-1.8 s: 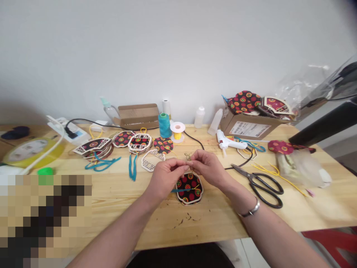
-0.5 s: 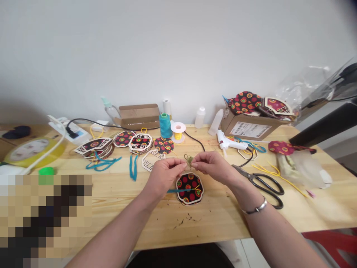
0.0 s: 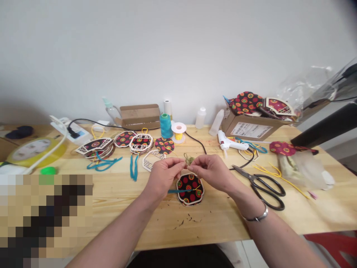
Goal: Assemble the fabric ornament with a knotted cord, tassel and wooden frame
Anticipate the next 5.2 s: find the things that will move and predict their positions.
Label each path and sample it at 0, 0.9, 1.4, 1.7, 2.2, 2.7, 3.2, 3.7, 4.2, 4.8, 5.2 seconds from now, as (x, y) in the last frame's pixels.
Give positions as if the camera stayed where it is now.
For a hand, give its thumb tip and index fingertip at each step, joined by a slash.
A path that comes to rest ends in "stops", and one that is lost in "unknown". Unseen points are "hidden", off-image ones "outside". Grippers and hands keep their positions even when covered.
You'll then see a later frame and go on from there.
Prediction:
left hand: (188, 163)/(187, 164) (187, 161)/(185, 162) (192, 165)/(192, 166) (193, 165)/(192, 170) (191, 164)/(190, 168) (191, 166)/(192, 167) (192, 166)/(192, 171) (192, 166)/(192, 170) (191, 165)/(191, 167) stops
right hand: (189, 167)/(192, 173) (190, 165)/(187, 169) (185, 161)/(189, 164) (188, 160)/(191, 165) (190, 158)/(191, 172) (186, 164)/(189, 165) (188, 160)/(192, 168) (188, 162)/(193, 167) (189, 162)/(189, 165) (192, 160)/(192, 165) (193, 159)/(192, 163)

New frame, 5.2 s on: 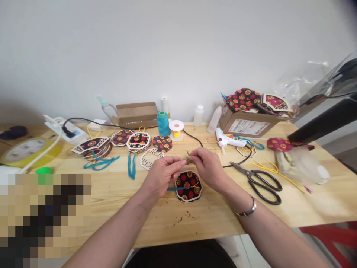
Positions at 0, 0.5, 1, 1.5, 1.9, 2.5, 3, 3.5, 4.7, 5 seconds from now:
right hand: (191, 156)/(190, 161) (187, 155)/(190, 161) (187, 155)/(190, 160) (188, 158)/(187, 163) (187, 160)/(187, 164) (186, 160)/(187, 164) (186, 160)/(186, 164) (189, 160)/(187, 166) (188, 171)/(185, 172) (186, 170)/(184, 173)

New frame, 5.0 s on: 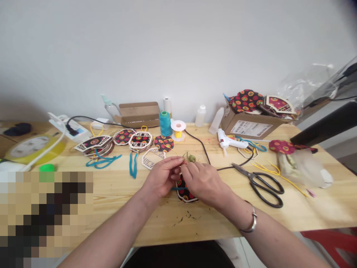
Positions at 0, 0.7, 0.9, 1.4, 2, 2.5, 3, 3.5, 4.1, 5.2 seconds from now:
left hand: (185, 160)/(182, 162) (187, 160)/(185, 162) (189, 162)/(188, 163) (191, 162)/(191, 166) (192, 163)/(191, 166) (190, 162)/(189, 164) (191, 161)/(191, 166) (191, 163)/(191, 165) (190, 163)/(189, 167) (186, 162)/(186, 164)
right hand: (187, 170)/(185, 173) (186, 159)/(187, 162) (186, 160)/(188, 162) (188, 157)/(190, 161) (190, 156)/(193, 164) (188, 165)/(187, 158) (187, 158)/(188, 163) (189, 159)/(192, 164) (190, 155)/(195, 165) (193, 158)/(193, 162)

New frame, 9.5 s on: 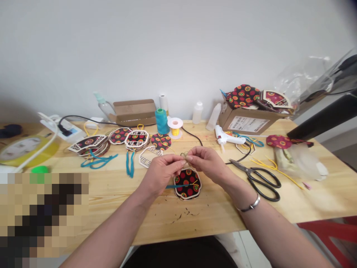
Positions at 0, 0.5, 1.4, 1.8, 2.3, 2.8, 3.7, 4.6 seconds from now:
left hand: (187, 162)/(187, 163) (184, 158)/(184, 161) (183, 158)/(184, 160) (184, 158)/(185, 161) (186, 159)/(187, 164) (189, 163)/(187, 172) (188, 162)/(187, 169) (188, 160)/(189, 168)
right hand: (185, 157)/(188, 161) (190, 156)/(192, 160) (184, 167)/(184, 170) (183, 169)/(183, 173) (184, 155)/(185, 161) (185, 157)/(189, 162) (185, 156)/(189, 163) (188, 157)/(192, 162)

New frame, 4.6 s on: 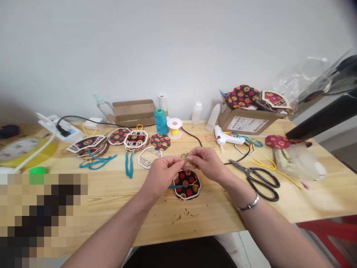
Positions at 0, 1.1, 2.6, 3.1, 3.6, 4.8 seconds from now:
left hand: (187, 161)/(188, 168) (190, 168)/(195, 169) (185, 161)/(185, 164) (183, 159)/(182, 162) (183, 158)/(182, 161) (183, 158)/(179, 164)
right hand: (188, 157)/(191, 163) (187, 152)/(192, 157) (185, 156)/(189, 165) (186, 156)/(189, 161) (184, 161)/(184, 167) (185, 166)/(183, 167)

